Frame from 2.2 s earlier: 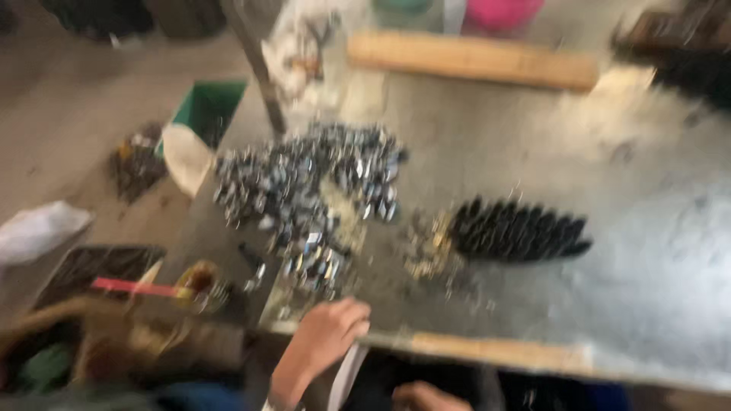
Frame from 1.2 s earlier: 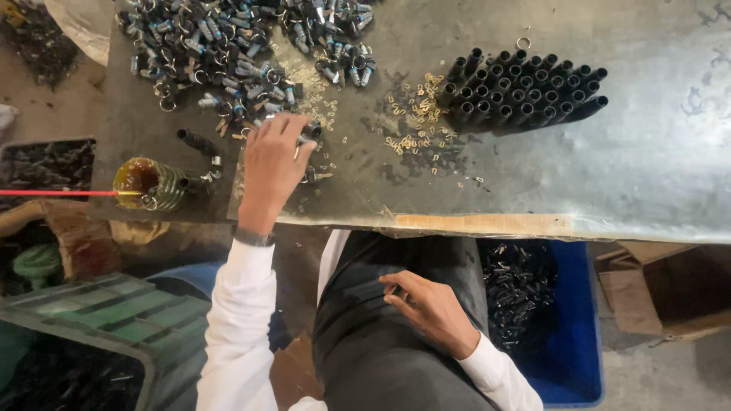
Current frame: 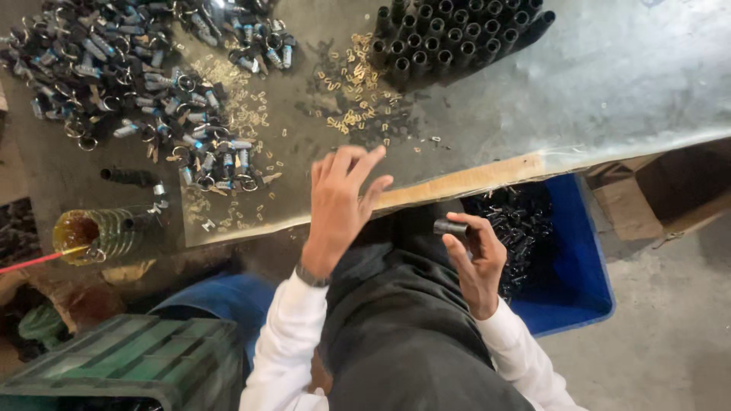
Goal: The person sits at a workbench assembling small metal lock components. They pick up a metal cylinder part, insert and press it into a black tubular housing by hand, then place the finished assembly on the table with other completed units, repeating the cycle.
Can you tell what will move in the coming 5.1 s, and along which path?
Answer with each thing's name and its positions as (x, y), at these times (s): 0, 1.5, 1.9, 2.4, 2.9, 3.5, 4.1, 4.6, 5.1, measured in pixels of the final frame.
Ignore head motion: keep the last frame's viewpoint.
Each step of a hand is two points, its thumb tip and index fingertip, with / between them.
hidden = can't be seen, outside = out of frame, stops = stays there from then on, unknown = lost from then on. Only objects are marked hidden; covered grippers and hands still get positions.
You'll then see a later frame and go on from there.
black tubular housing: (450, 227) (379, 161) (416, 144) stops
metal lock cylinder with key: hidden hidden hidden (362, 220) (407, 244) (411, 244) (407, 244) (407, 252) (361, 231)
left hand: (390, 182)/(381, 150) (314, 218)/(312, 213) (371, 263)/(366, 259) (343, 241)/(339, 228) (380, 245)/(376, 240) (395, 246)/(391, 237) (395, 244)/(391, 238) (404, 252)/(404, 242) (363, 231)/(371, 222)
right hand: (444, 234)/(453, 214) (361, 177)/(357, 155) (234, 145)/(226, 131) (363, 218)/(362, 213) (412, 252)/(409, 250) (424, 236)/(409, 247) (419, 238)/(410, 252) (418, 245)/(416, 258) (409, 160)/(418, 139)

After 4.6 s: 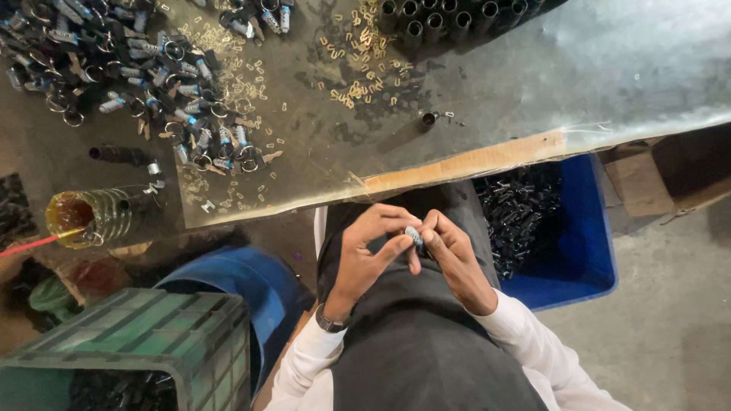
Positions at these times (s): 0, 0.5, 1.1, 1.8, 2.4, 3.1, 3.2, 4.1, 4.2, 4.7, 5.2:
black tubular housing: (426, 121) (428, 123) (442, 240) (469, 249) hidden hidden hidden hidden hidden hidden hidden
metal lock cylinder with key: (413, 236) (365, 213) (402, 238) (454, 247) hidden hidden hidden hidden hidden hidden hidden
metal lock cylinder with key: hidden hidden hidden hidden (235, 148) (437, 241) (438, 239) (414, 226) stops
left hand: (411, 238)/(412, 227) (368, 214)/(376, 203) (391, 243)/(404, 247) (450, 270)/(453, 238) (265, 146)/(265, 141) (387, 142)/(381, 119) (404, 132)/(393, 92) (384, 231)/(389, 224) (385, 226)/(390, 221) (399, 227)/(400, 222) (403, 228)/(401, 222)
right hand: (426, 229)/(422, 242) (418, 139)/(429, 116) (459, 234)/(450, 225) (482, 231)/(478, 239) (426, 226)/(418, 214) (436, 194)/(419, 210) (438, 205)/(419, 216) (413, 238)/(408, 229) (417, 236)/(410, 227) (431, 227)/(413, 228) (433, 224)/(414, 228)

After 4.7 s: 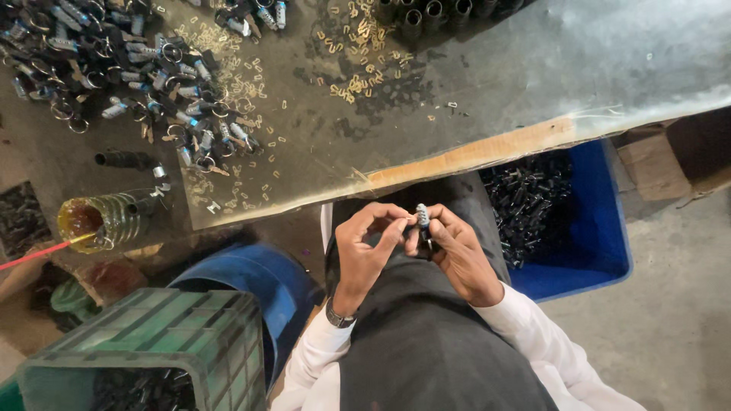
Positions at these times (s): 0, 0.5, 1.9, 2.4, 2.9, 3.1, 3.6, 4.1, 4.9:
metal lock cylinder with key: (423, 217) (422, 216) (386, 216) (398, 223) (399, 203) (412, 200) (418, 226) (444, 232) hidden
black tubular housing: hidden hidden hidden outside (526, 156) (498, 200) (462, 224) (476, 224) hidden
left hand: (403, 220)/(404, 215) (407, 222)/(405, 215) (380, 223)/(389, 214) (409, 230)/(403, 217) (403, 206)/(407, 190) (400, 213)/(416, 191) (409, 237)/(419, 238) (430, 239)/(427, 232) (354, 187)/(352, 170)
right hand: (435, 220)/(417, 220) (437, 216)/(418, 220) (478, 153)/(481, 138) outside (541, 148)/(518, 126) (523, 197)/(505, 189) (482, 203)/(477, 207) (471, 212)/(470, 218) (565, 195)/(578, 188)

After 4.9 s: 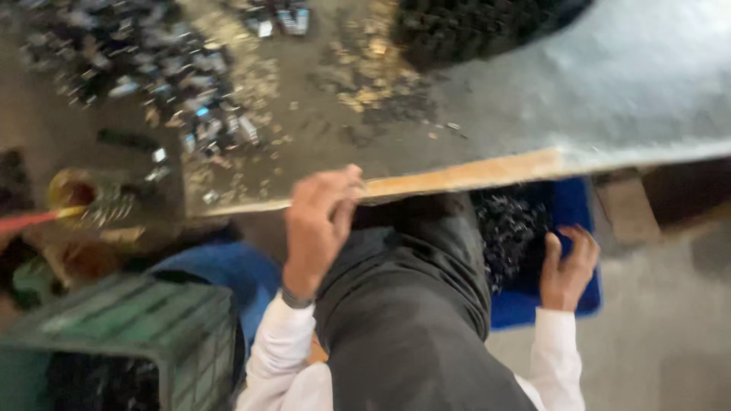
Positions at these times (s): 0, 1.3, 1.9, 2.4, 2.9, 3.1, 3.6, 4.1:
metal lock cylinder with key: hidden (446, 255) (418, 220) (415, 219) (411, 226) (410, 227) stops
left hand: (355, 193)/(356, 176) (319, 102)/(336, 68) (336, 207)/(330, 190) (379, 224)/(380, 216) (393, 225)/(389, 219) (389, 227)/(392, 223) (393, 229)/(388, 221) (396, 234)/(394, 226)
right hand: (549, 225)/(562, 220) (424, 250)/(414, 232) (419, 229)/(411, 222) (425, 231)/(413, 219) (417, 241)/(412, 229) (416, 241)/(414, 231) (415, 242)/(416, 231) (411, 245)/(413, 233)

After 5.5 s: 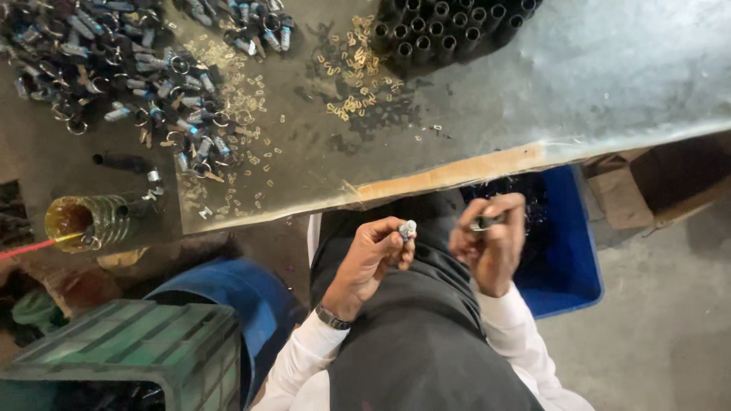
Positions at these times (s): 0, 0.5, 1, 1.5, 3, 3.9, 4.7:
metal lock cylinder with key: (407, 231) (412, 235) (428, 256) hidden hidden hidden hidden
black tubular housing: (487, 221) (439, 236) (449, 253) hidden hidden hidden hidden
metal lock cylinder with key: hidden hidden hidden hidden (419, 220) (407, 217) (400, 229)
left hand: (400, 234)/(413, 235) (401, 236)/(406, 239) (413, 266)/(415, 260) (407, 228)/(401, 201) (329, 129)/(327, 101) (355, 204)/(320, 153) (350, 221)/(344, 218)
right hand: (503, 226)/(491, 211) (452, 226)/(451, 223) (451, 234)/(451, 240) (528, 222)/(553, 208) (416, 230)/(404, 228) (407, 224)/(405, 221) (398, 242)/(408, 233)

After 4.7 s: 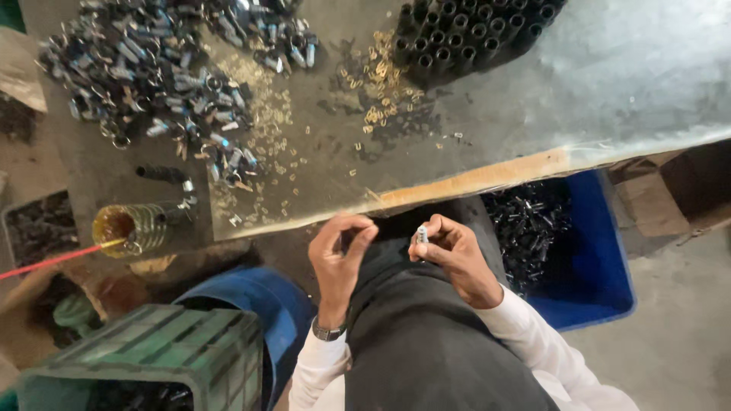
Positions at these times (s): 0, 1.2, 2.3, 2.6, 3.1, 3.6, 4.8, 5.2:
metal lock cylinder with key: (421, 235) (427, 235) (386, 235) (381, 225) (402, 232) (416, 241) hidden hidden
black tubular housing: (424, 66) (424, 66) (430, 74) (451, 184) (455, 232) (461, 238) hidden hidden
metal lock cylinder with key: hidden (249, 159) (249, 159) (249, 159) (249, 159) (249, 159) (249, 159) (289, 149)
left hand: (372, 228)/(366, 225) (417, 239)/(414, 231) (385, 236)/(390, 231) (379, 229)/(391, 215) (396, 240)/(408, 238) (408, 248)/(417, 252) (324, 198)/(325, 185) (295, 155)/(288, 131)
right hand: (419, 249)/(429, 239) (435, 246)/(431, 246) (420, 74)/(431, 56) (454, 188)/(457, 163) (446, 238)/(455, 219) (478, 228)/(468, 223) (566, 220)/(556, 227) (447, 224)/(440, 214)

